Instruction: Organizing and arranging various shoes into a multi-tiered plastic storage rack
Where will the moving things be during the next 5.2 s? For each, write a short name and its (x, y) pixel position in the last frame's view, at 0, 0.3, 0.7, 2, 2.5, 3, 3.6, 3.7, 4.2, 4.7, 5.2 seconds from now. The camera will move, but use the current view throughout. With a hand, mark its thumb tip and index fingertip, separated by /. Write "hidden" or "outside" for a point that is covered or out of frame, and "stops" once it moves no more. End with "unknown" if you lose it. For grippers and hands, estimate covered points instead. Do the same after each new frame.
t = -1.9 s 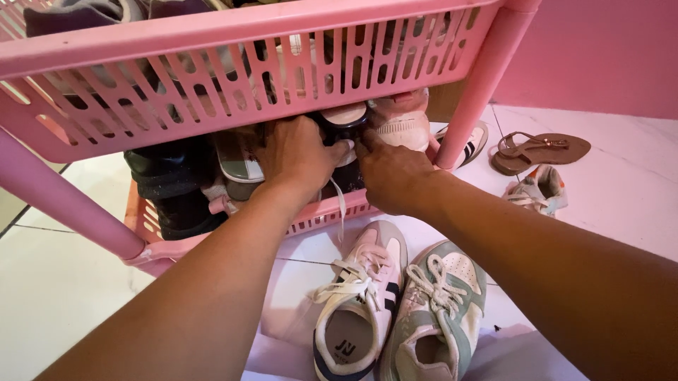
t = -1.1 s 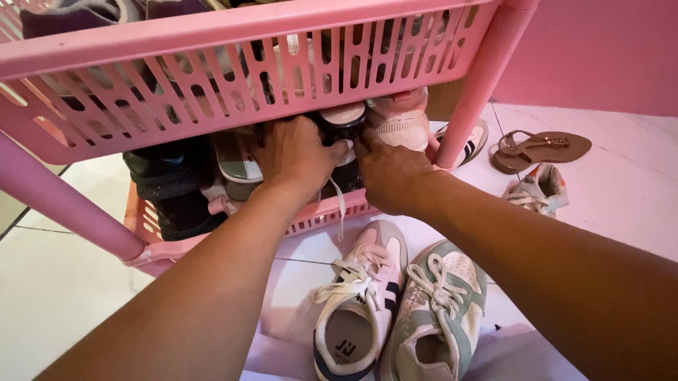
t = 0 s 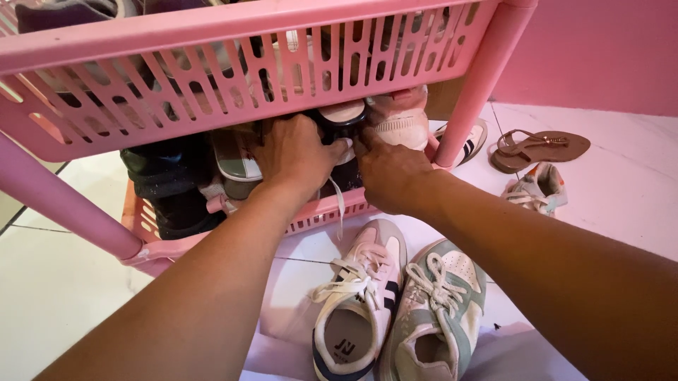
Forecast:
left hand: (347, 147)/(317, 128) (346, 148)/(317, 127) (345, 146)/(317, 142) (309, 157)/(313, 122) (321, 190)/(314, 106) (314, 193)/(327, 111) (322, 176)/(332, 111) (321, 173)/(331, 117) (325, 171)/(332, 139) (327, 173)/(324, 147) (326, 174)/(323, 150)
right hand: (374, 181)/(361, 142) (375, 182)/(363, 146) (376, 183)/(362, 145) (384, 186)/(363, 133) (381, 163)/(364, 102) (380, 165)/(369, 131) (370, 182)/(355, 114) (372, 184)/(354, 122) (370, 179)/(351, 123) (360, 188)/(360, 152) (350, 189)/(356, 162)

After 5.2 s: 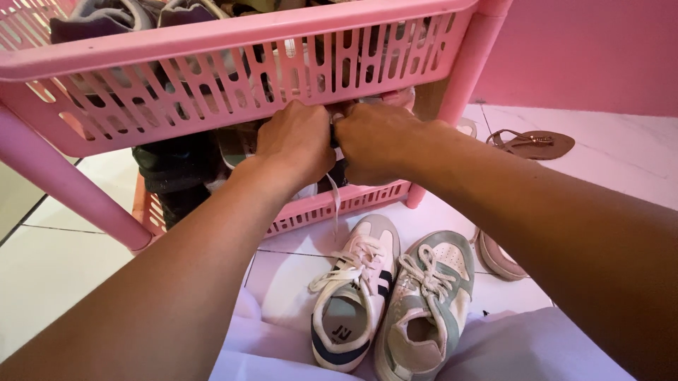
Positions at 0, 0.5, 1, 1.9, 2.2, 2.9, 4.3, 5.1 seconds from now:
left hand: (321, 160)/(318, 140) (321, 157)/(320, 139) (324, 159)/(322, 138) (268, 184)/(261, 142) (261, 186)/(258, 163) (266, 196)/(251, 160) (302, 174)/(299, 158) (298, 175)/(319, 104)
right hand: (342, 172)/(347, 149) (341, 174)/(348, 148) (346, 172)/(352, 147) (359, 161)/(348, 126) (361, 161)/(348, 126) (362, 162)/(348, 121) (365, 164)/(351, 122) (365, 164)/(350, 115)

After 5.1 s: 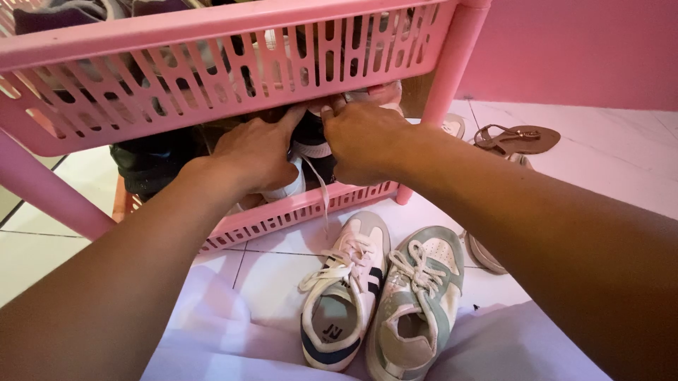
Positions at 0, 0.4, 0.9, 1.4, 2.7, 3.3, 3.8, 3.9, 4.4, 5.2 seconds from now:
pastel sneaker with orange heel tab: (487, 251) (487, 251) (487, 251) (487, 251) (487, 251) (487, 251) (487, 251) (487, 251) (517, 204) (548, 233)
left hand: (282, 174)/(302, 101) (280, 168)/(308, 100) (289, 159)/(303, 125) (294, 158)/(298, 136) (297, 158)/(297, 136) (303, 161)/(304, 133) (425, 178)/(420, 165) (436, 189)/(437, 175) (465, 223)/(456, 218) (479, 226)/(468, 219)
right hand: (349, 161)/(333, 112) (351, 163)/(333, 111) (352, 162)/(335, 112) (351, 165)/(338, 124) (351, 167)/(341, 127) (353, 164)/(331, 106) (437, 175)/(427, 171) (462, 176)/(450, 169) (501, 222)/(494, 185) (540, 221)/(550, 211)

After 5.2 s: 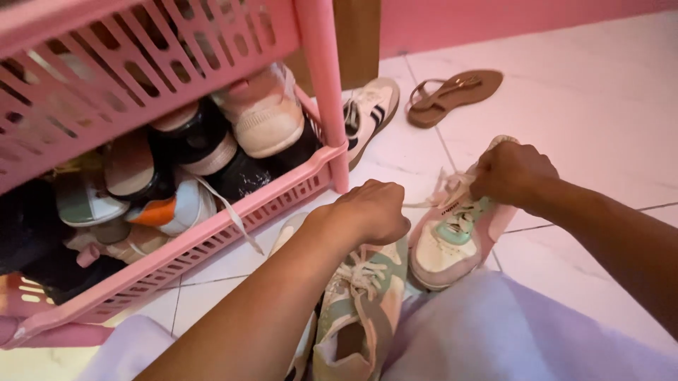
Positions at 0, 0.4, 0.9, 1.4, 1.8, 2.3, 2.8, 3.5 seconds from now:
pastel sneaker with orange heel tab: (466, 220) (484, 177) (427, 154) (283, 49) hidden hidden hidden hidden
left hand: (393, 225)/(388, 215) (455, 260)/(401, 150) (349, 246)/(326, 92) (225, 186)/outside (173, 70)/outside outside outside outside
right hand: (472, 197)/(484, 182) (473, 115)/(489, 110) outside outside outside outside outside unknown

